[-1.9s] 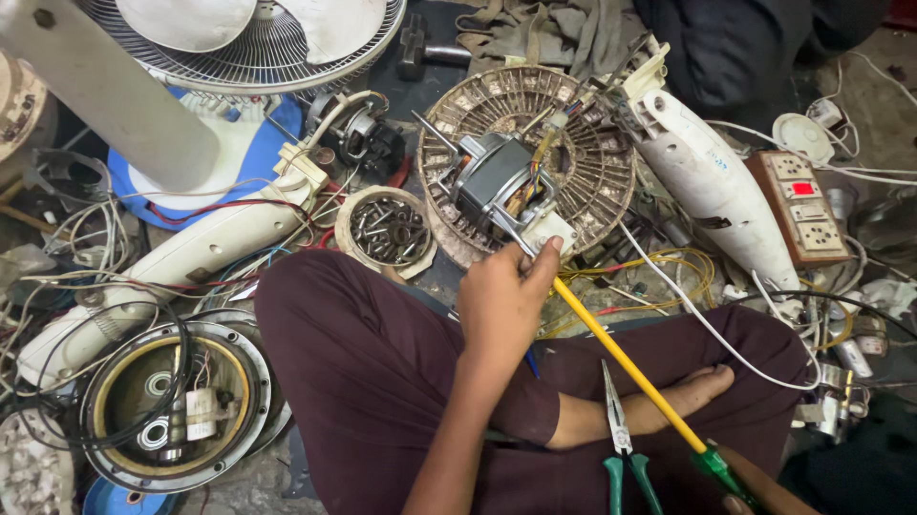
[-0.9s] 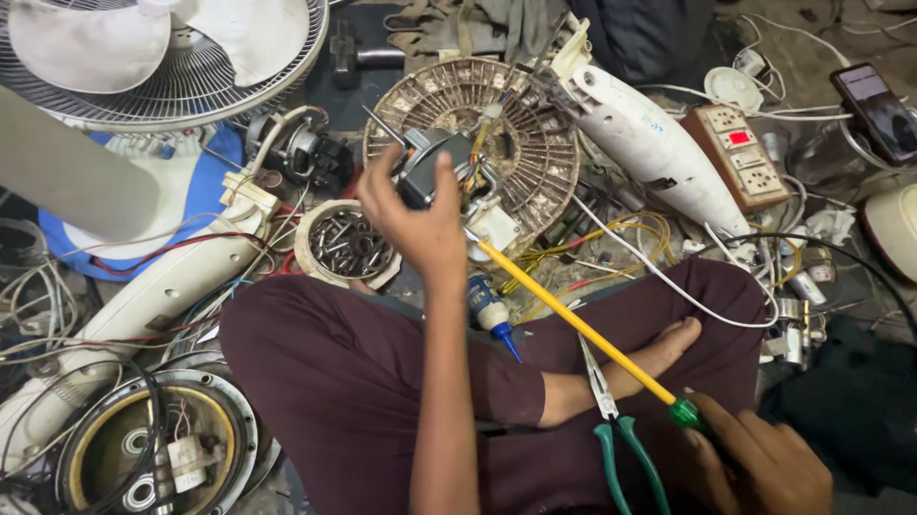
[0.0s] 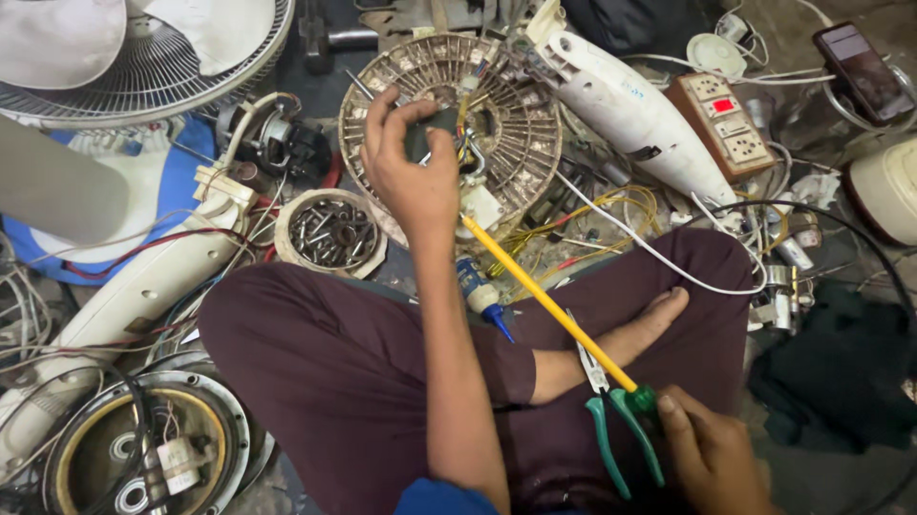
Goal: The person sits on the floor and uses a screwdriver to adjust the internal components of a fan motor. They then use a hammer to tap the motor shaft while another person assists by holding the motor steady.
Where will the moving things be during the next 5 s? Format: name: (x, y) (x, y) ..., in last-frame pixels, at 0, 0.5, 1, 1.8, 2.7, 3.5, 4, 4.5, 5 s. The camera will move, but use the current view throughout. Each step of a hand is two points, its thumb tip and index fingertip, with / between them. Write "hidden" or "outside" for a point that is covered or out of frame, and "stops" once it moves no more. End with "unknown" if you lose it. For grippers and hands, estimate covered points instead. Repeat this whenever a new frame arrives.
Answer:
long yellow screwdriver with green handle: (562, 318) (542, 328) (595, 302) (594, 282) (585, 280) (587, 281) (595, 257) (597, 260) (570, 271)
grey metal fan motor with shaft: (434, 147) (434, 145) (429, 148) (445, 154) (442, 153) (442, 153) (443, 148) (451, 158) (447, 173)
left hand: (438, 134)/(432, 111) (437, 135)/(432, 110) (441, 136)/(433, 97) (499, 177)/(441, 97) (500, 174)/(441, 97) (502, 173)/(440, 96) (497, 173)/(457, 104) (496, 173)/(452, 112) (486, 189)/(451, 129)
right hand: (665, 400)/(656, 413) (633, 408)/(624, 461) (690, 398)/(668, 388) (681, 386)/(678, 372) (671, 386)/(671, 374) (674, 389)/(679, 374) (696, 358)/(712, 358) (707, 341)/(695, 374) (670, 353)/(668, 402)

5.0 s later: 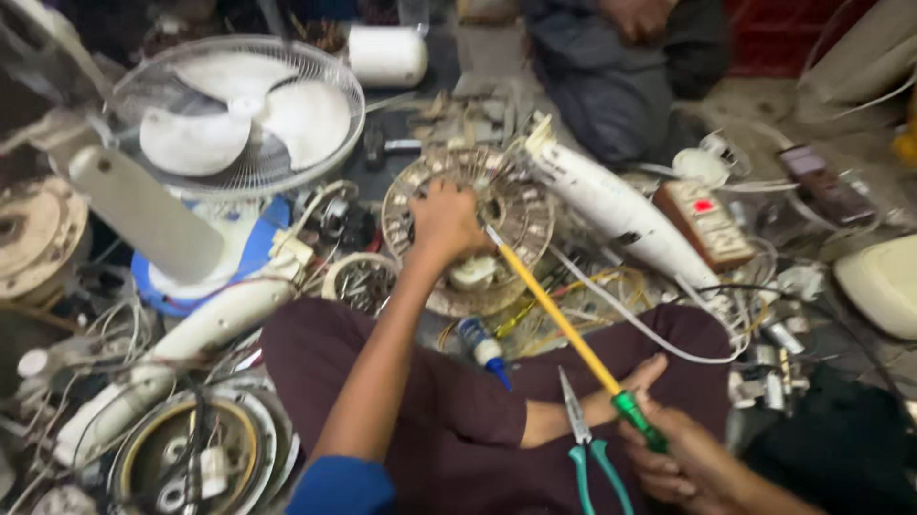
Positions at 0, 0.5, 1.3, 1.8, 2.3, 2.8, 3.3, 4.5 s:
long yellow screwdriver with green handle: (560, 320) (567, 203) (489, 142) (523, 136) (508, 166) (515, 288) (539, 313) (545, 334)
grey metal fan motor with shaft: (461, 235) (458, 227) (451, 227) (479, 172) (481, 197) (474, 182) stops
left hand: (491, 248)/(467, 204) (444, 217)/(464, 167) (420, 187)/(415, 195) (471, 124)/(442, 136) (456, 151)/(445, 163) (465, 225)/(439, 160) (456, 213)/(440, 163) (461, 213)/(441, 161)
right hand: (647, 397)/(645, 441) (542, 332)/(544, 305) (470, 273)/(494, 240) (525, 202)/(525, 213) (517, 228)/(523, 244) (580, 387)/(582, 371) (595, 423)/(603, 394) (588, 454)/(604, 424)

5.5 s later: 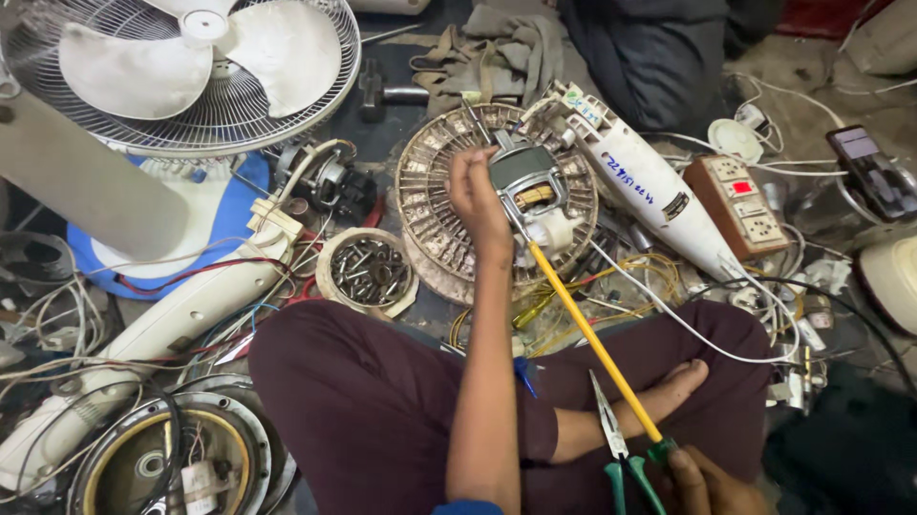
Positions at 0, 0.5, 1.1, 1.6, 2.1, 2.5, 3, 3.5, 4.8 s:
long yellow screwdriver with green handle: (595, 342) (577, 350) (658, 323) (601, 345) (602, 322) (601, 322) (596, 324) (597, 326) (590, 332)
grey metal fan motor with shaft: (526, 185) (531, 181) (535, 186) (543, 177) (544, 164) (543, 166) (547, 167) (547, 167) (558, 165)
left hand: (478, 158)/(493, 159) (474, 169)/(492, 156) (501, 153)/(509, 134) (523, 144)/(486, 152) (524, 227)/(492, 155) (528, 223)/(494, 153) (529, 222)/(496, 157) (531, 222)/(498, 157) (559, 121)/(563, 121)
right hand: (663, 472)/(681, 451) (650, 449)/(634, 488) (686, 442)/(671, 478) (685, 452)/(676, 434) (671, 433)/(654, 422) (673, 432)/(646, 432) (670, 428)/(636, 432) (682, 429)/(641, 439) (665, 420)/(649, 442)

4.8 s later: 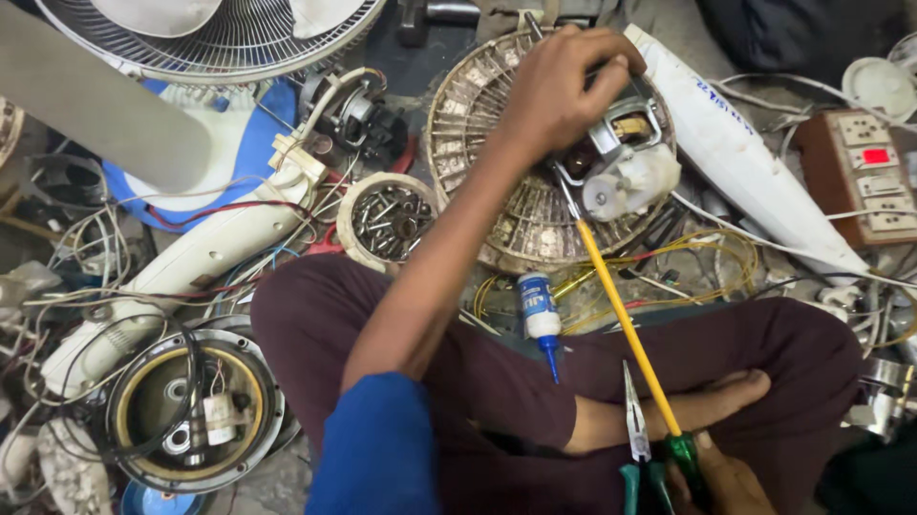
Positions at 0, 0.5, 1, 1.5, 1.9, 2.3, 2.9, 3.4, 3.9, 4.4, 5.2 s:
long yellow screwdriver with green handle: (628, 329) (554, 365) (718, 332) (778, 283) hidden hidden hidden hidden (754, 265) stops
grey metal fan motor with shaft: (610, 132) (633, 156) (564, 159) (583, 148) (579, 157) (584, 138) (579, 131) (579, 137) (576, 135) (572, 121) (572, 121)
left hand: (618, 71)/(626, 72) (621, 97)/(642, 88) (506, 70)/(519, 66) (482, 95)/(482, 101) (481, 111)/(475, 106) (461, 103)/(460, 79) (444, 119)/(467, 102) (449, 127)/(466, 113) (445, 130)/(454, 85) (343, 166)/(350, 161) (353, 166)/(366, 162)
right hand: (702, 437)/(677, 455) (680, 441)/(653, 459) (812, 420)/(790, 425) (895, 361)/(915, 354) (643, 220)/(703, 145) (571, 189)/(619, 82) (571, 186)/(617, 77) (576, 186)/(613, 81) (566, 186)/(631, 64) (596, 355)/(602, 330) (605, 342)/(599, 325)

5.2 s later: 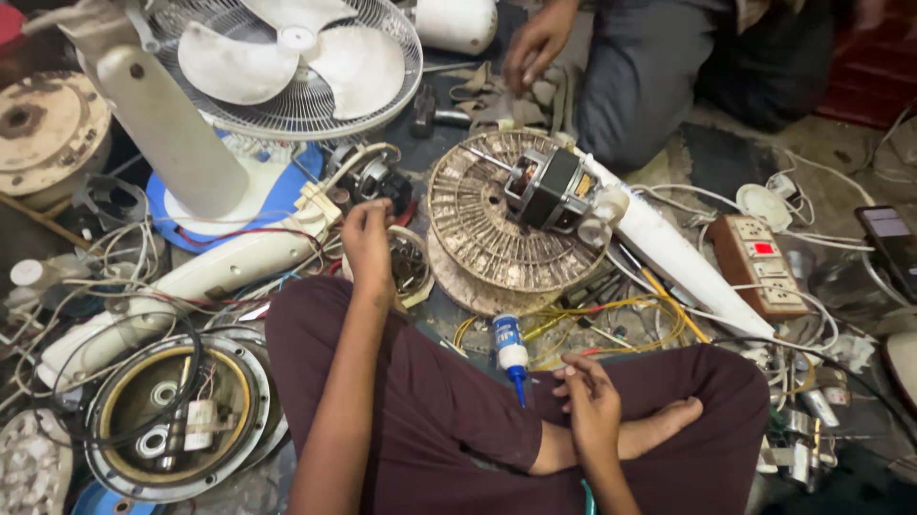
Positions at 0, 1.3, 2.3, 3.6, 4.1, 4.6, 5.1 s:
small blue and white bottle with nozzle: (510, 351) (510, 351) (510, 351) (586, 327) hidden hidden hidden
left hand: (377, 205)/(387, 204) (358, 207)/(369, 202) (357, 205)/(367, 199) (361, 207)/(374, 205) (369, 204)/(381, 202) stops
right hand: (571, 371)/(566, 359) (567, 378)/(566, 364) (560, 377)/(559, 364) (624, 321)/(623, 312) (635, 238)/(642, 233) (668, 271)/(691, 253) (719, 377)/(731, 373)

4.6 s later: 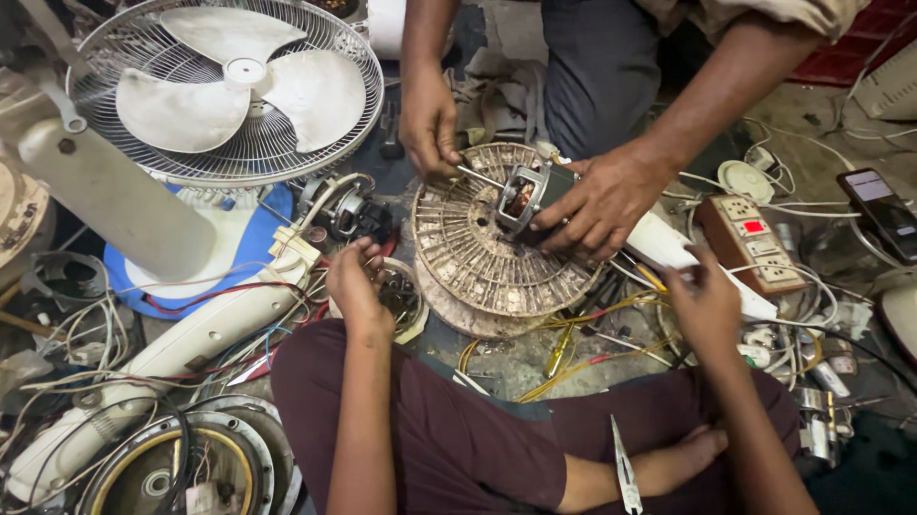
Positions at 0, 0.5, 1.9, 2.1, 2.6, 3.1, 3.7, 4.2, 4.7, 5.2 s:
left hand: (354, 248)/(365, 241) (356, 251)/(367, 244) (356, 251)/(368, 246) (361, 251)/(373, 246) (398, 234)/(409, 232) (449, 167)/(465, 155) (443, 163)/(451, 152) (436, 161)/(442, 163) (408, 164)/(409, 161) (405, 174)/(410, 164)
right hand: (668, 272)/(689, 249) (736, 373)/(746, 366) (730, 374)/(737, 367) (727, 374)/(736, 367) (636, 359)/(638, 337) (510, 231)/(535, 164) (518, 228)/(533, 161) (524, 231)/(537, 146) (530, 228)/(550, 161) (529, 229)/(550, 162)

